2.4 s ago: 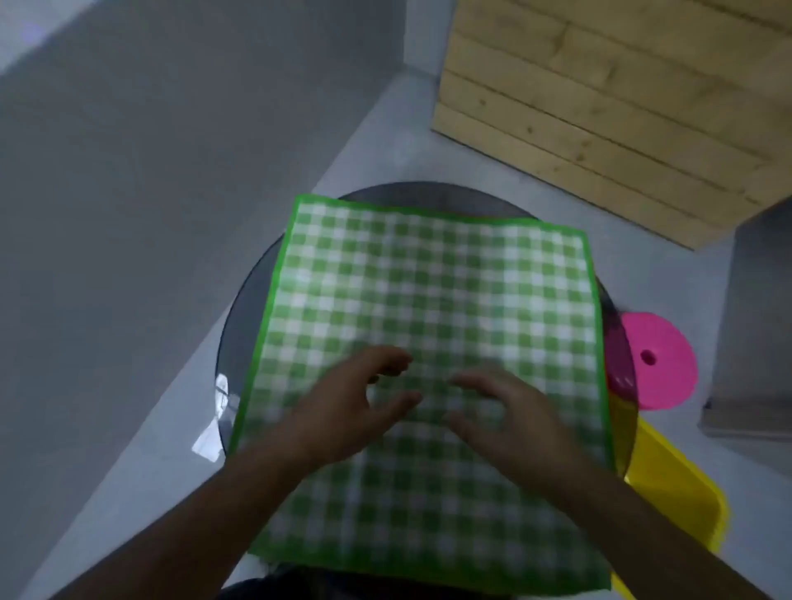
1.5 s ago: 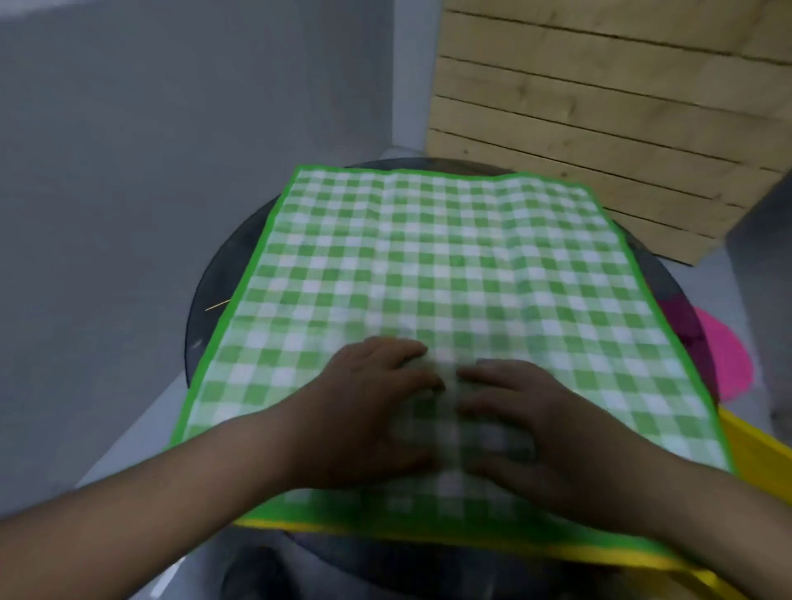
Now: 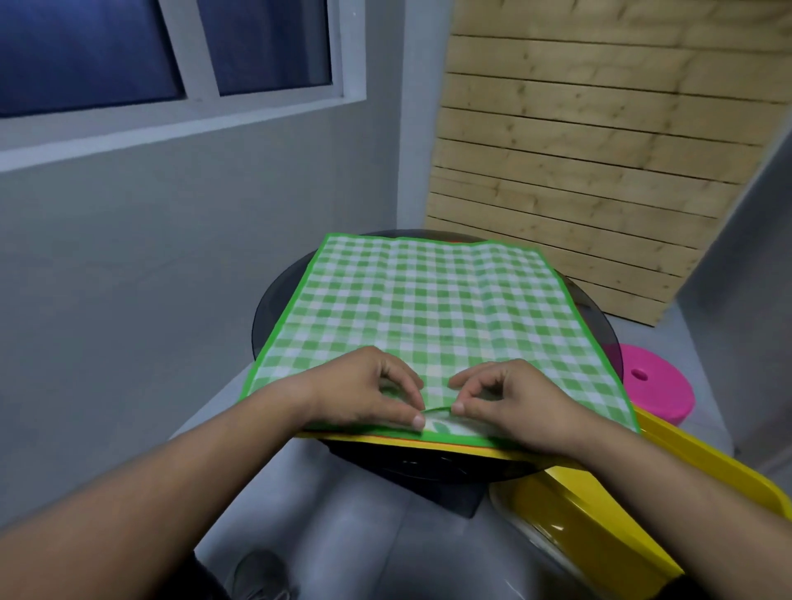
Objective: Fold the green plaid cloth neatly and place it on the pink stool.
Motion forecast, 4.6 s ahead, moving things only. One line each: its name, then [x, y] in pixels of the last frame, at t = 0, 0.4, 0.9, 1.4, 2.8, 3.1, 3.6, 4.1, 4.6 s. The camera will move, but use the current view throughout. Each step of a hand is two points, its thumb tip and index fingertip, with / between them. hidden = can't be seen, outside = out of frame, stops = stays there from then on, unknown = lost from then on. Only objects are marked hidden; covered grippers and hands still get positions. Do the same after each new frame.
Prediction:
green plaid cloth: [438, 315] [434, 305] [450, 307] [440, 313] [435, 296] [437, 299] [438, 298] [428, 297] [428, 296]
left hand: [426, 422]/[425, 413] [428, 342]/[425, 346] [433, 255]/[419, 257] [424, 265]/[411, 269] [424, 306]/[423, 293] [422, 329]/[412, 301] [392, 316]/[354, 291] [444, 327]/[437, 301] [456, 331]/[448, 315]
right hand: [450, 410]/[454, 415] [465, 350]/[472, 350] [488, 260]/[499, 266] [472, 270]/[478, 279] [437, 313]/[436, 296] [434, 325]/[443, 301] [470, 329]/[485, 303] [501, 329]/[519, 303] [485, 326]/[492, 313]

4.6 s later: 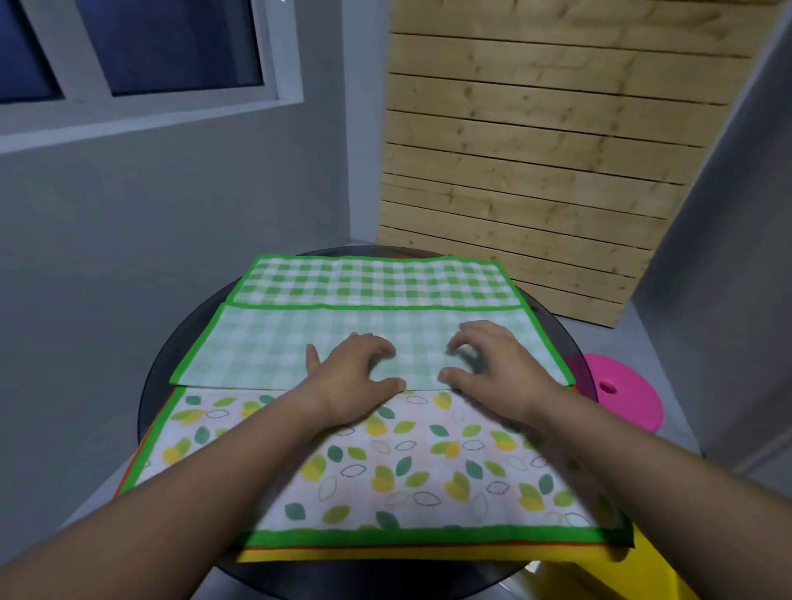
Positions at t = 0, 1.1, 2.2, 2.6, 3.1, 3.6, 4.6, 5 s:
green plaid cloth: [377, 324] [379, 378] [390, 369] [424, 394] [385, 414] [387, 425] [375, 400] [378, 402]
left hand: [405, 377]/[397, 355] [382, 459]/[371, 452] [387, 394]/[377, 352] [414, 382]/[406, 329] [385, 476]/[389, 408] [379, 476]/[386, 408] [382, 449]/[373, 393] [376, 456]/[373, 398]
right hand: [440, 368]/[448, 350] [424, 464]/[430, 463] [448, 255]/[452, 256] [474, 342]/[481, 347] [498, 470]/[504, 464] [489, 485]/[495, 485] [404, 431]/[397, 383] [404, 444]/[389, 423]

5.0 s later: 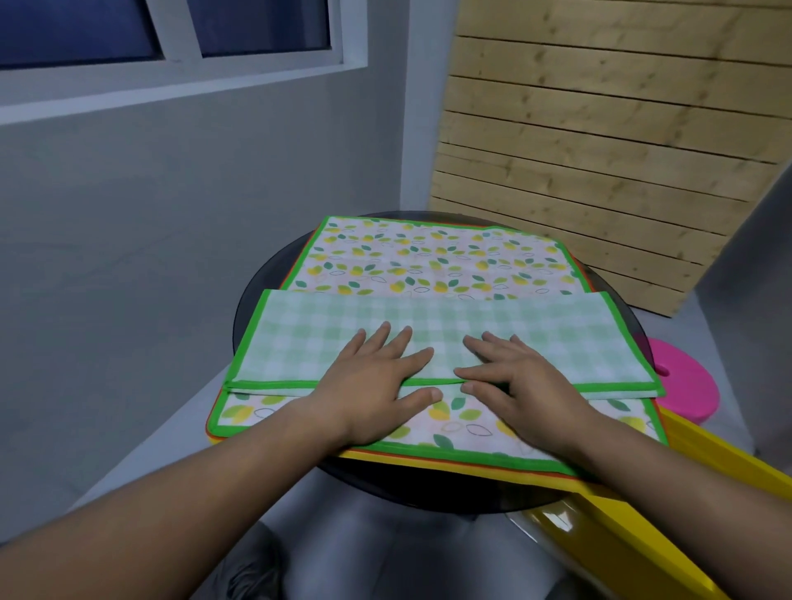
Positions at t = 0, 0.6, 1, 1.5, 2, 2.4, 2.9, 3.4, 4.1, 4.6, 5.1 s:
green plaid cloth: [443, 343] [425, 344] [419, 345] [435, 345] [438, 345] [435, 340] [427, 341] [431, 340] [429, 346] [429, 332] [443, 309]
left hand: [437, 390]/[433, 344] [414, 345]/[397, 316] [341, 313]/[304, 286] [444, 333]/[428, 295] [434, 311]/[425, 293] [429, 301]/[408, 297] [393, 297]/[366, 301] [405, 537]/[412, 466] [414, 497]/[401, 482] [420, 467]/[417, 438] [428, 276]/[426, 259]
right hand: [463, 384]/[448, 366] [431, 341]/[425, 305] [430, 344]/[427, 305] [514, 329]/[532, 295] [525, 330]/[541, 295] [481, 330]/[481, 307] [463, 378]/[454, 359] [459, 535]/[464, 485] [445, 529]/[457, 487] [452, 440]/[462, 443] [477, 301]/[496, 307]

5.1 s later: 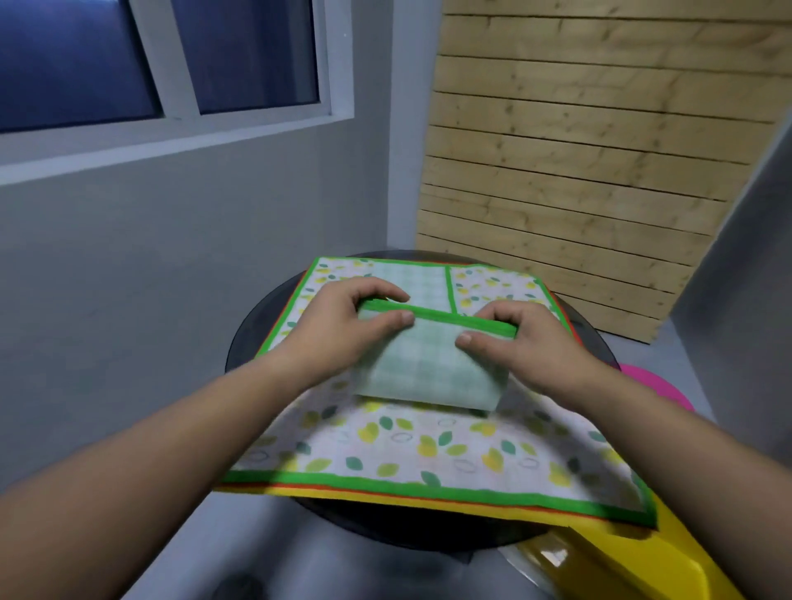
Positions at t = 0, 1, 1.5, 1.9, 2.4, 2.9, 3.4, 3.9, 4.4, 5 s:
green plaid cloth: [427, 346] [416, 332] [417, 333] [418, 330] [415, 327] [418, 325] [414, 321] [414, 312] [430, 346] [426, 334]
left hand: [411, 318]/[408, 302] [392, 309]/[377, 292] [396, 308]/[381, 307] [404, 343]/[394, 314] [405, 344]/[396, 315] [413, 346]/[404, 335] [403, 382]/[399, 371] [404, 352]/[399, 344] [396, 317]/[392, 323] [386, 325]/[375, 323]
right hand: [457, 339]/[474, 344] [456, 312]/[451, 300] [457, 313]/[454, 309] [450, 308]/[455, 292] [429, 359]/[441, 323] [432, 353]/[441, 322] [436, 389]/[439, 382] [445, 347]/[449, 356] [479, 339]/[470, 328] [468, 311]/[464, 304]

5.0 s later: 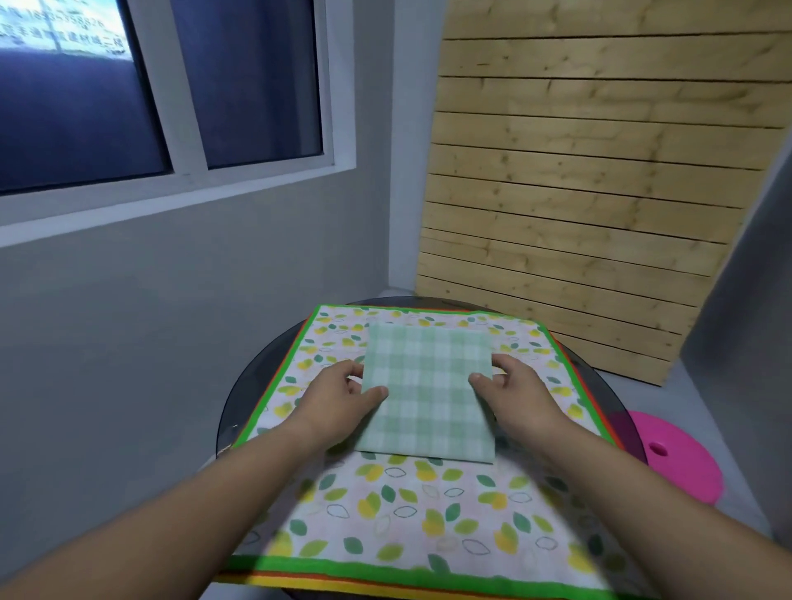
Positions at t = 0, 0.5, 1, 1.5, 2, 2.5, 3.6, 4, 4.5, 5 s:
green plaid cloth: [428, 392] [424, 406] [427, 409] [423, 405] [425, 407] [428, 411] [509, 403] [705, 394] [712, 419] [681, 447]
left hand: [386, 384]/[376, 382] [389, 406]/[369, 400] [396, 417]/[377, 384] [415, 431]/[403, 389] [418, 408]/[399, 394] [413, 396]/[399, 371] [463, 391]/[438, 384] [636, 379]/[617, 362] [681, 411]/[659, 409] [677, 442]/[641, 434]
right hand: [472, 369]/[468, 361] [462, 406]/[469, 392] [462, 411]/[465, 398] [426, 433]/[433, 393] [440, 404]/[446, 380] [449, 384]/[454, 356] [546, 389]/[552, 371] [742, 390]/[751, 383] [740, 425]/[747, 419] [696, 456]/[700, 451]

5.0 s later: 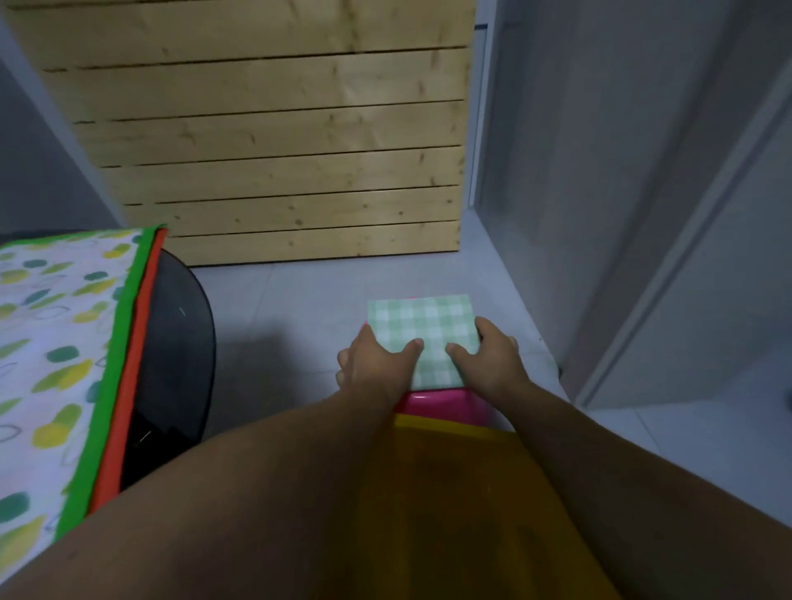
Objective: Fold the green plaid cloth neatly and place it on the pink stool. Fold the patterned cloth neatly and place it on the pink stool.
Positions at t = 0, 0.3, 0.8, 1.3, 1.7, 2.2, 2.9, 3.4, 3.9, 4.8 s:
lemon and leaf patterned cloth: [49, 359] [49, 359] [49, 359] [49, 359] [49, 359] [49, 359] [83, 417] [86, 410] [63, 367] [169, 370]
left hand: [420, 335]/[388, 338] [419, 338]/[380, 343] [415, 261]/[362, 271] outside unknown
right hand: [448, 342]/[457, 329] [450, 340]/[465, 324] [451, 301]/[470, 278] outside unknown

